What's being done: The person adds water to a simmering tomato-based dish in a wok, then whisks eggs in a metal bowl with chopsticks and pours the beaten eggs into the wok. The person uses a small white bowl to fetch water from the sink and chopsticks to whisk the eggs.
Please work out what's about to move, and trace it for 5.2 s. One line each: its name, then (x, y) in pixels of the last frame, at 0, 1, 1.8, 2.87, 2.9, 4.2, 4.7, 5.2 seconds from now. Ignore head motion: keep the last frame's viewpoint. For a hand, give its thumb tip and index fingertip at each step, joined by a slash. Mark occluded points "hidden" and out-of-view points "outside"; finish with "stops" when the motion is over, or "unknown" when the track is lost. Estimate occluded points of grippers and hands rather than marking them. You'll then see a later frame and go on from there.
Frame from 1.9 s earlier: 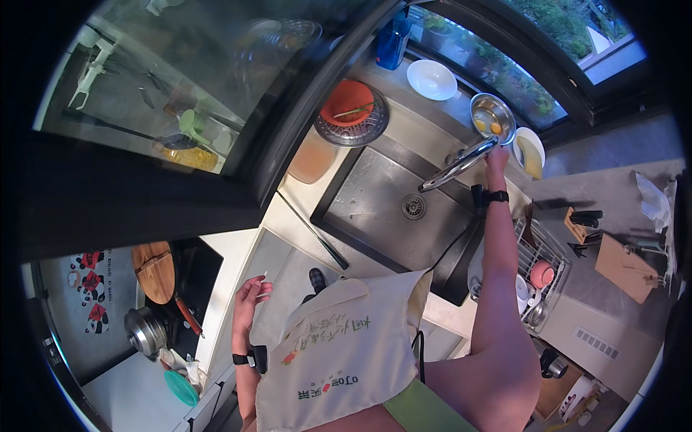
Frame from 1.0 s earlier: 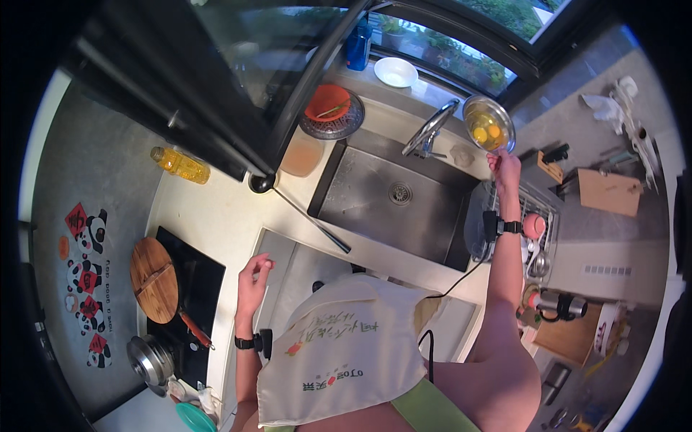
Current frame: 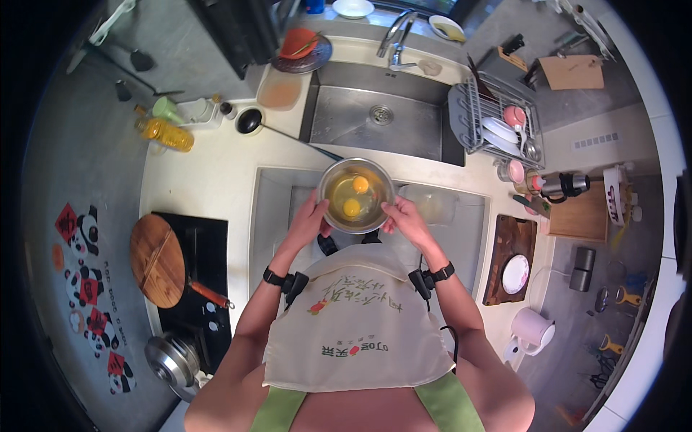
metal bowl with eggs: (355, 195) (321, 170) (313, 174) (339, 218) (341, 221) (311, 344) (304, 369) (305, 373)
pair of dark wooden chopsticks: hidden hidden (503, 63) (392, 246) (400, 236) (345, 342) (356, 371) (353, 365)
left hand: (327, 201)/(329, 193) (305, 189)/(305, 185) (291, 193)/(292, 190) (312, 233)/(314, 230) (314, 235)/(316, 233) (302, 361)/(295, 349) (298, 382)/(288, 370) (298, 386)/(288, 373)
right hand: (383, 202)/(378, 203) (465, 63)/(468, 61) (514, 53)/(516, 51) (400, 261)/(393, 257) (401, 263)/(393, 257) (352, 336)/(345, 330) (360, 378)/(367, 364) (362, 371)/(365, 359)

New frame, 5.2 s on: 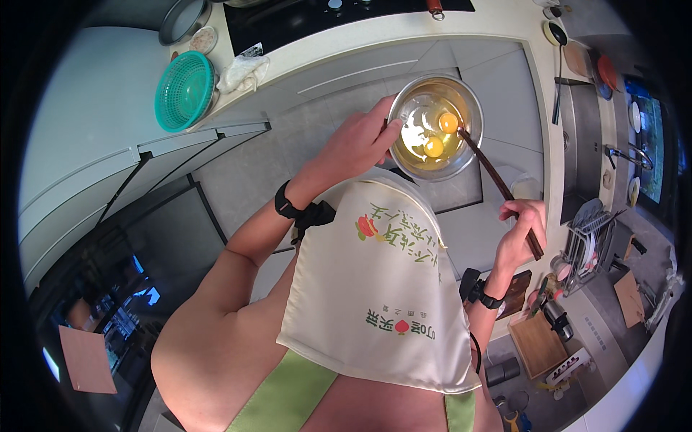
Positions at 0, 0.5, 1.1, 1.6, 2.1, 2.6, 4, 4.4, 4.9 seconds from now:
metal bowl with eggs: (435, 127) (445, 134) (446, 136) (432, 128) (425, 126) stops
pair of dark wooden chopsticks: (503, 191) (506, 180) (501, 173) (491, 172) (480, 166) (486, 164) stops
left hand: (400, 124)/(404, 103) (410, 130)/(415, 110) (410, 132)/(413, 121) (399, 125)/(401, 114) (390, 122)/(389, 119) stops
right hand: (529, 207)/(509, 203) (535, 200)/(510, 194) (539, 195)/(511, 189) (519, 177)/(509, 172) (503, 171)/(494, 167) (510, 170)/(501, 164) (500, 164)/(491, 159) (507, 167)/(501, 160) (506, 167)/(499, 161)

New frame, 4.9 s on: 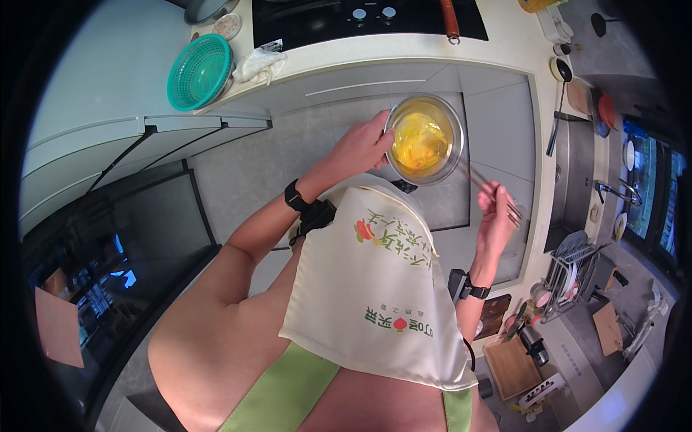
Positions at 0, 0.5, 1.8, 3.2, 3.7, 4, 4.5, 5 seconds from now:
pair of dark wooden chopsticks: (478, 180) (466, 190) (468, 189) (476, 181) (465, 192) (475, 182) (475, 192) (467, 193)
right hand: (498, 188)/(491, 182) (494, 189)/(488, 184) (486, 187)/(480, 182) (494, 190)/(487, 184) (488, 189)/(480, 184) (491, 190)/(484, 184) (493, 191)/(486, 186) (482, 189)/(474, 186)

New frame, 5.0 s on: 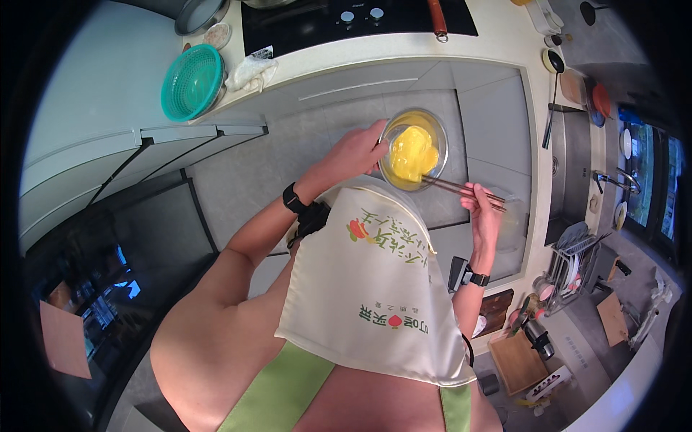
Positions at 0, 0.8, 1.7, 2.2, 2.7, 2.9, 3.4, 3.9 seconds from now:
pair of dark wooden chopsticks: (463, 190) (457, 180) (462, 182) (466, 175) (468, 173) (465, 169) (458, 183) (462, 177)
right hand: (477, 185)/(470, 183) (478, 176)/(469, 172) (474, 178)/(466, 175) (482, 177)/(474, 172) (477, 178)/(469, 174) (485, 177)/(477, 171) (474, 178)/(466, 176) (479, 181)/(471, 176)

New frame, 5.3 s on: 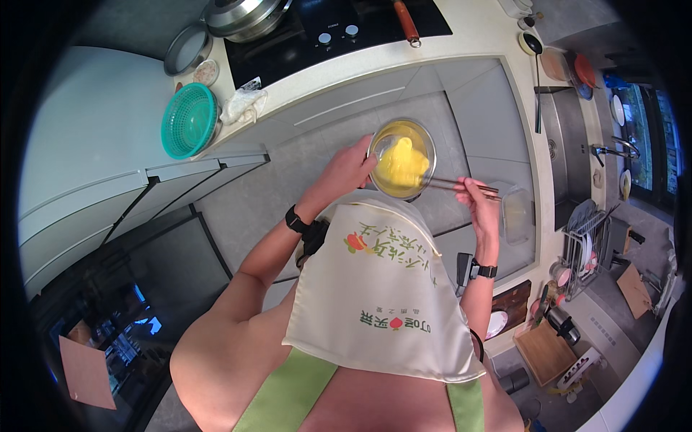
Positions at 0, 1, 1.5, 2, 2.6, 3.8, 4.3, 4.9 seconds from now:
pair of dark wooden chopsticks: (454, 187) (447, 187) (458, 170) (450, 187) (452, 184) (450, 187) (459, 170) (457, 169)

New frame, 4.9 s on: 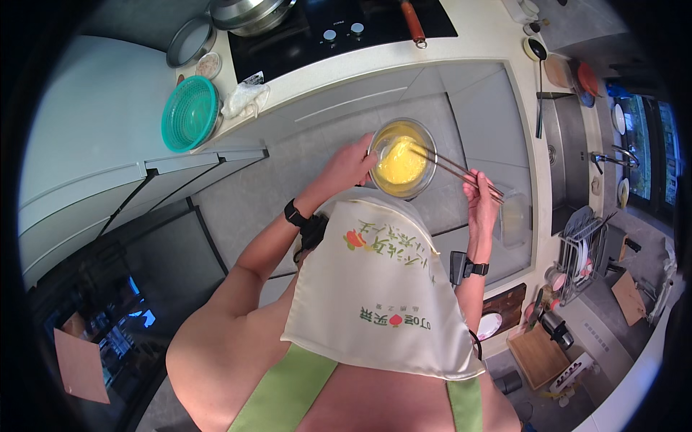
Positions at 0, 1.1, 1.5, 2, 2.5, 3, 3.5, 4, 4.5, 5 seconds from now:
pair of dark wooden chopsticks: (457, 171) (452, 183) (450, 179) (444, 188) (458, 178) (454, 176) (442, 186) (456, 169) (447, 180) (453, 185)
right hand: (481, 175)/(473, 171) (470, 178)/(462, 176) (470, 177)/(462, 174) (459, 180)/(451, 180) (475, 179)/(467, 175) (471, 177)/(463, 174) (457, 179)/(449, 177) (478, 175)/(470, 171) (460, 177)/(451, 176) (467, 178)/(460, 176)

